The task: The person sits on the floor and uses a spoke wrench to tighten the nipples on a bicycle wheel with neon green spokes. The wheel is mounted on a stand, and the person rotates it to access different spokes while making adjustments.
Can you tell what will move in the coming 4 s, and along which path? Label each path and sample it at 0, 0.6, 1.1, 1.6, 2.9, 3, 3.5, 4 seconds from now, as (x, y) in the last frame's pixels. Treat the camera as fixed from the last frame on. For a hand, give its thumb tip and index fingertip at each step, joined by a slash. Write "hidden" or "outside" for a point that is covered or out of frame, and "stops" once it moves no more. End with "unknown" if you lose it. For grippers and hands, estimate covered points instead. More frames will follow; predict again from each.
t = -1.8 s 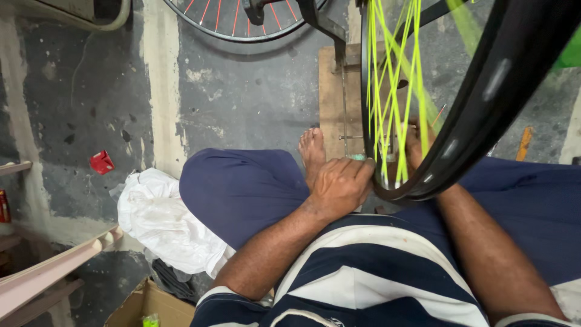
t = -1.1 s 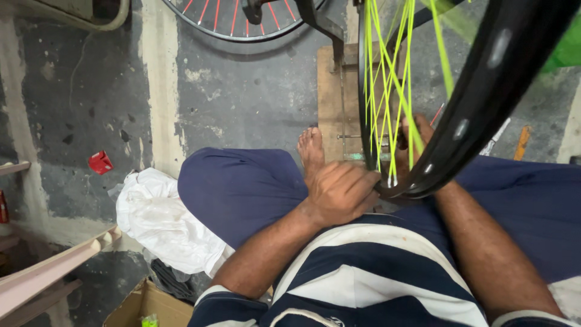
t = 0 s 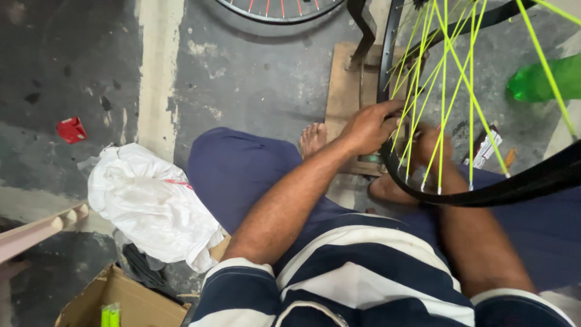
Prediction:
black bicycle wheel with neon green spokes: (477, 86) (472, 81) (468, 71) (475, 75) (502, 35) (505, 40) (492, 75) (487, 80)
round silver spoke wrench: hidden (423, 139) (432, 140) hidden (410, 165) (422, 171) (412, 156) (404, 146)
left hand: (402, 119)/(406, 103) (413, 117)/(416, 103) (426, 114)/(426, 103) (427, 116)/(427, 106) (422, 163)/(428, 152) (413, 166)/(438, 154) (404, 106)/(410, 94) (410, 159)/(405, 136)
right hand: (413, 138)/(421, 128) (419, 142)/(417, 129) (429, 141)/(428, 127) (417, 143)/(414, 133) (411, 184)/(420, 169) (422, 188)/(431, 178) stops

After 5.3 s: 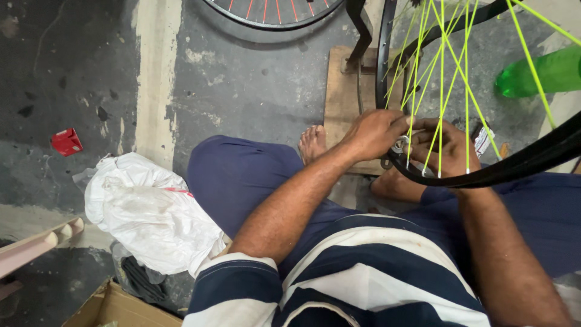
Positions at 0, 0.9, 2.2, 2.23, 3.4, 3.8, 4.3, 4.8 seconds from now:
black bicycle wheel with neon green spokes: (472, 82) (472, 82) (484, 71) (485, 70) (477, 76) (483, 69) (501, 3) outside
round silver spoke wrench: (400, 145) (409, 144) hidden hidden (404, 141) (406, 151) (415, 160) hidden
left hand: (411, 120)/(402, 127) (414, 123)/(408, 111) (421, 147)/(406, 128) (422, 151)/(410, 132) (409, 155)/(410, 134) (405, 157)/(419, 144) (413, 161)/(428, 144) (404, 149)/(403, 128)
right hand: (411, 151)/(412, 129) (411, 142)/(414, 130) (401, 173)/(409, 163) (403, 175)/(411, 165) (426, 182)/(438, 175) (428, 186)/(439, 177) (431, 192)/(439, 178) (401, 142)/(396, 135)

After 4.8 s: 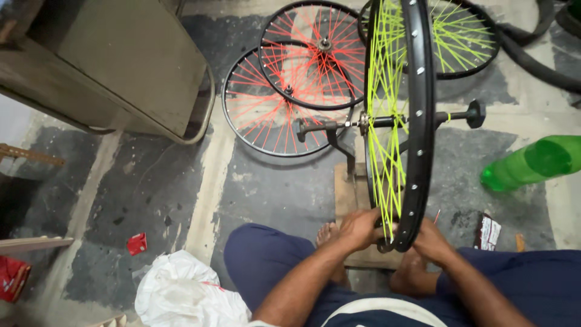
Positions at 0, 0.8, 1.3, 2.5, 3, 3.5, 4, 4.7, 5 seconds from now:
black bicycle wheel with neon green spokes: (399, 118) (403, 119) (421, 183) (412, 187) (432, 191) (434, 183) (423, 170) (424, 182) (414, 182)
round silver spoke wrench: hidden hidden hidden (417, 225) (393, 230) (395, 235) (397, 241) (394, 232) (392, 241)
left hand: (393, 230)/(390, 214) (410, 233)/(396, 224) (382, 267)/(381, 249) (376, 239)/(374, 221) (389, 208)/(388, 201) (402, 227)/(391, 210) (401, 249)/(405, 236) (398, 238)/(396, 221) (389, 240)/(404, 229)
right hand: (395, 228)/(391, 223) (410, 217)/(410, 204) (414, 225)/(415, 219) (413, 225)/(414, 221) (395, 236)/(395, 224) (400, 251)/(403, 232) (404, 263)/(405, 252) (412, 259)/(417, 254) (415, 259)/(420, 254)

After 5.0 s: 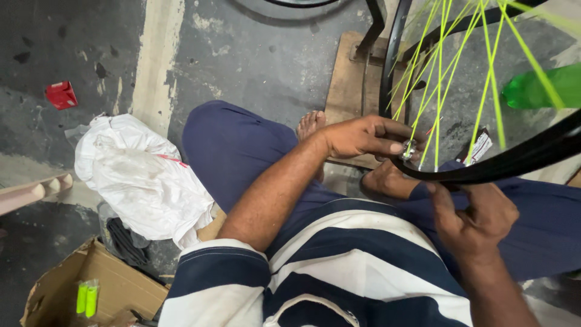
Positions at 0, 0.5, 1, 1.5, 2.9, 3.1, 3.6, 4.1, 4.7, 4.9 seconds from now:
black bicycle wheel with neon green spokes: (477, 82) (497, 68) (493, 65) (489, 74) (484, 86) (483, 84) (485, 80) (477, 84) (485, 86) (487, 85)
round silver spoke wrench: (407, 150) (405, 147) (408, 142) hidden (406, 143) (421, 157) (418, 156) (414, 157) (407, 129) (403, 128)
left hand: (405, 149)/(425, 138) (421, 156)/(414, 125) (413, 153)/(405, 126) (426, 121)/(414, 84) (426, 121)/(412, 87) (438, 122)/(424, 89) (436, 123)/(425, 88) (417, 101)/(414, 85) (406, 109)/(405, 97) (406, 109)/(405, 96)
right hand: (434, 179)/(446, 175) (423, 184)/(430, 177) (428, 157)/(426, 141) (415, 135)/(418, 124) (414, 137)/(413, 124) (441, 164)/(417, 131) (448, 158)/(423, 131) (425, 171)/(413, 144) (412, 132)/(409, 118) (404, 135)/(407, 122)

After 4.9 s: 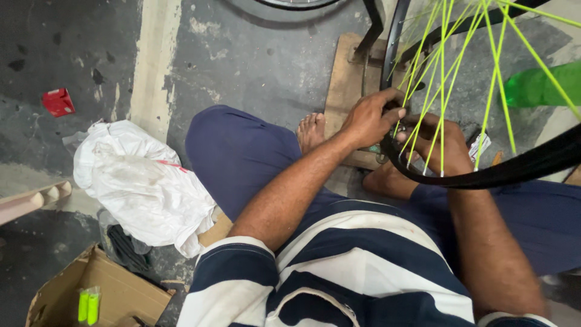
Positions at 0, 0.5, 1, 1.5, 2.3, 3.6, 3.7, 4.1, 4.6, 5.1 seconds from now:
black bicycle wheel with neon green spokes: (481, 86) (481, 81) (486, 68) (511, 49) (513, 57) (467, 113) (466, 113) (464, 102) (469, 104) (473, 99)
round silver spoke wrench: (399, 130) (405, 141) (411, 154) (422, 163) hidden hidden hidden (413, 135) (414, 145) (413, 143)
left hand: (403, 111)/(401, 99) (408, 137)/(401, 110) (413, 160)/(422, 146) (413, 164)/(437, 149) (466, 188)/(453, 155) (379, 184)/(386, 167) (379, 185)/(386, 168) (403, 108)/(405, 92) (426, 111)/(424, 98) (419, 114)/(422, 102)
right hand: (401, 137)/(404, 124) (404, 156)/(409, 138) (412, 180)/(422, 172) (426, 187)/(435, 177) (397, 130)/(400, 117) (399, 144)/(391, 141) (405, 141)/(398, 134) (414, 132)/(413, 126) (416, 144)/(416, 134) (412, 138)/(418, 136)

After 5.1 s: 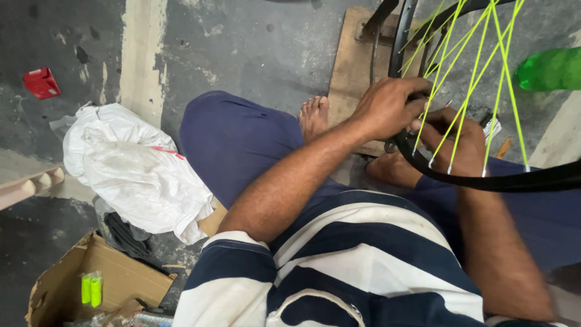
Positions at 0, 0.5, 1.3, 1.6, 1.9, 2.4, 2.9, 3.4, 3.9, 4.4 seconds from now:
black bicycle wheel with neon green spokes: (486, 86) (491, 82) (502, 84) (505, 80) (499, 75) (506, 72) (508, 63) (513, 63) (510, 64) (509, 71)
round silver spoke wrench: (417, 133) (417, 131) (409, 141) (434, 118) (415, 127) (415, 131) (414, 136) (414, 140) (422, 124) (413, 124)
left hand: (426, 101)/(429, 88) (415, 140)/(427, 122) (408, 129)/(408, 110) (422, 101)/(426, 86) (420, 105)/(425, 93) (423, 116)/(428, 106) (427, 143)/(421, 113) (418, 106)/(413, 100) (419, 100)/(417, 87) (421, 103)/(420, 89)
right hand: (416, 127)/(423, 125) (421, 158)/(417, 143) (422, 147)/(422, 132) (440, 122)/(445, 106) (417, 129)/(420, 111) (414, 137)/(427, 130) (403, 158)/(419, 151) (421, 143)/(429, 131) (428, 125)/(437, 113) (411, 126)/(418, 115)

